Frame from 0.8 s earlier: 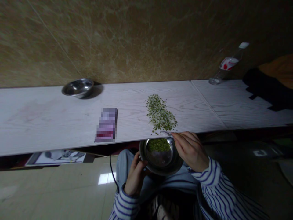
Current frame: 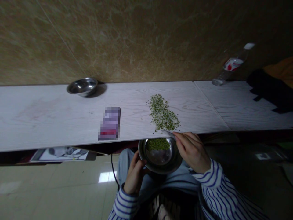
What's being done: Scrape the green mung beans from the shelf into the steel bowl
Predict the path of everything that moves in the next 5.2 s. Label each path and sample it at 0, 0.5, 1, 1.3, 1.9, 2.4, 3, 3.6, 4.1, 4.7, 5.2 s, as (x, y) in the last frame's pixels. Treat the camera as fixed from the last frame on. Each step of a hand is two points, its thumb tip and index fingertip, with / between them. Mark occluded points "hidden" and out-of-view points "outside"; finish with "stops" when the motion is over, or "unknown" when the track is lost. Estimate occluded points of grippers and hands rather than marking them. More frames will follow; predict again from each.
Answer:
steel bowl with mung beans: (160, 155) (159, 155) (158, 155) (158, 155) (156, 154) (156, 154) (156, 155) (154, 155) (153, 160) (165, 161) (167, 160)
small knife: (171, 134) (166, 137) (165, 137) (167, 134) (166, 131) (164, 132) (162, 132) (158, 132) (162, 139) (180, 140) (189, 124)
left hand: (145, 159)/(144, 148) (145, 159)/(143, 148) (143, 158)/(141, 148) (143, 158)/(141, 148) (141, 158)/(139, 148) (141, 158)/(139, 148) (141, 158)/(139, 147) (140, 159)/(138, 148) (139, 166)/(134, 152) (150, 170)/(146, 155) (152, 165)/(147, 152)
right hand: (177, 140)/(171, 133) (171, 142)/(165, 136) (170, 142)/(164, 136) (172, 136)/(165, 130) (170, 133)/(165, 128) (169, 133)/(163, 128) (167, 134)/(161, 129) (163, 136)/(157, 132) (169, 143)/(163, 139) (186, 145)/(179, 139) (194, 128)/(190, 121)

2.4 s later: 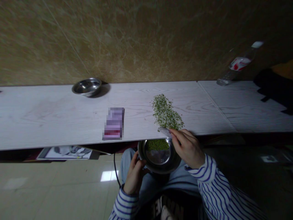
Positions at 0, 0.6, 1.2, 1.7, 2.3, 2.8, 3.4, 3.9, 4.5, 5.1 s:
steel bowl with mung beans: (159, 155) (160, 156) (158, 155) (157, 161) (168, 162) (170, 161) (175, 158) (175, 158) (176, 155) (176, 156)
small knife: (168, 133) (166, 132) (162, 133) (166, 140) (184, 142) (193, 125) (195, 121) (183, 131) (174, 116) (179, 117)
left hand: (145, 159)/(143, 148) (145, 158)/(142, 148) (144, 159)/(141, 148) (142, 166)/(137, 152) (154, 171)/(149, 155) (156, 166)/(150, 152) (161, 160)/(155, 148) (162, 161)/(155, 150) (162, 157)/(156, 147) (163, 159)/(155, 148)
right hand: (173, 134)/(168, 129) (171, 135)/(165, 130) (167, 136)/(161, 132) (174, 144)/(167, 140) (191, 147)/(184, 140) (199, 129)/(195, 122) (199, 125)/(195, 119) (188, 129)/(182, 128) (178, 115)/(173, 114) (184, 117)/(179, 117)

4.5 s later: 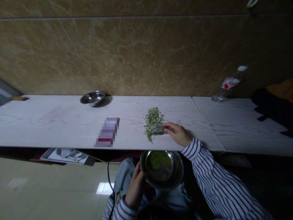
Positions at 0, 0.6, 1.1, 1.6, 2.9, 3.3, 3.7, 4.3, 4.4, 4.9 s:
small knife: (162, 129) (167, 131) (169, 137) (174, 140) (176, 147) (177, 145) (173, 146) (171, 145) (172, 145) (168, 144)
right hand: (165, 129)/(161, 127) (171, 131)/(167, 130) (175, 137)/(170, 137) (180, 140)/(175, 139) (183, 149)/(178, 148) (183, 146)/(178, 144) (179, 147)/(174, 145) (176, 146)/(171, 145) (176, 146)/(171, 144) (172, 144)/(168, 142)

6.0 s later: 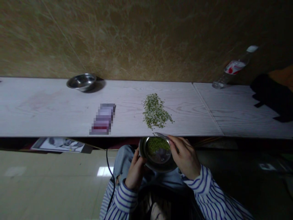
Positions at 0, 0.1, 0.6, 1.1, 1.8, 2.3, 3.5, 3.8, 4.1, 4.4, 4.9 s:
steel bowl with mung beans: (159, 153) (159, 154) (157, 153) (156, 153) (151, 153) (146, 156) (158, 150) (163, 150) (161, 150) stops
small knife: (165, 137) (168, 135) (164, 134) (163, 133) (154, 134) (158, 137) (168, 117) (177, 116) (169, 117) (169, 122) (170, 126)
left hand: (147, 157)/(142, 144) (147, 157)/(142, 144) (144, 156)/(141, 145) (143, 156)/(140, 144) (138, 156)/(135, 144) (130, 161)/(129, 149) (145, 151)/(142, 141) (150, 149)/(146, 141) (148, 150)/(143, 141) (146, 151)/(141, 142) (147, 152)/(142, 142)
right hand: (171, 142)/(166, 136) (172, 140)/(167, 134) (170, 138)/(164, 133) (169, 136)/(163, 132) (159, 136)/(153, 133) (164, 140)/(160, 136) (172, 119)/(168, 115) (180, 118)/(175, 115) (174, 120)/(169, 118) (175, 125)/(169, 123) (176, 130)/(170, 128)

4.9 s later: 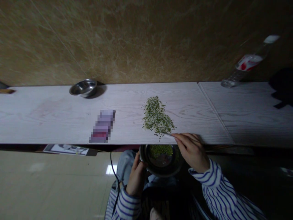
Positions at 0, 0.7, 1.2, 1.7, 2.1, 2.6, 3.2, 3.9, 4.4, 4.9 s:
steel bowl with mung beans: (162, 159) (160, 159) (158, 159) (157, 159) (158, 159) (157, 159) (149, 157) (147, 162) (153, 164) (161, 167)
small knife: (170, 134) (168, 134) (164, 135) (163, 137) (164, 139) (160, 142) (152, 143) (154, 146) (171, 143) (178, 141)
left hand: (146, 161)/(143, 148) (145, 159)/(142, 147) (144, 160)/(140, 147) (143, 161)/(140, 148) (144, 161)/(140, 148) (144, 162)/(140, 148) (136, 161)/(133, 148) (132, 166)/(130, 155) (140, 168)/(136, 157) (144, 169)/(140, 157)
right hand: (178, 139)/(171, 136) (174, 139)/(167, 136) (171, 139)/(165, 136) (170, 140)/(164, 137) (172, 142)/(166, 139) (166, 147)/(160, 143) (160, 145)/(154, 143) (162, 151)/(154, 148) (179, 148)/(173, 144) (185, 147)/(180, 143)

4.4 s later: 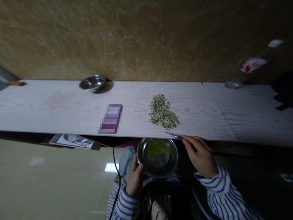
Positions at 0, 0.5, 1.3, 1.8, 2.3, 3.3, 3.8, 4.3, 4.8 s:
steel bowl with mung beans: (158, 157) (165, 160) (165, 160) (162, 159) (161, 159) (162, 159) (160, 158) stops
small knife: (178, 136) (183, 135) (178, 125) (171, 126) (170, 116) (166, 122) (173, 129) stops
right hand: (185, 141)/(179, 137) (191, 141)/(186, 136) (182, 129)/(178, 123) (175, 128)/(170, 124) (174, 116)/(170, 113) (173, 123)/(166, 123) (180, 132)/(175, 130) (177, 134)/(173, 132) (177, 132)/(173, 129)

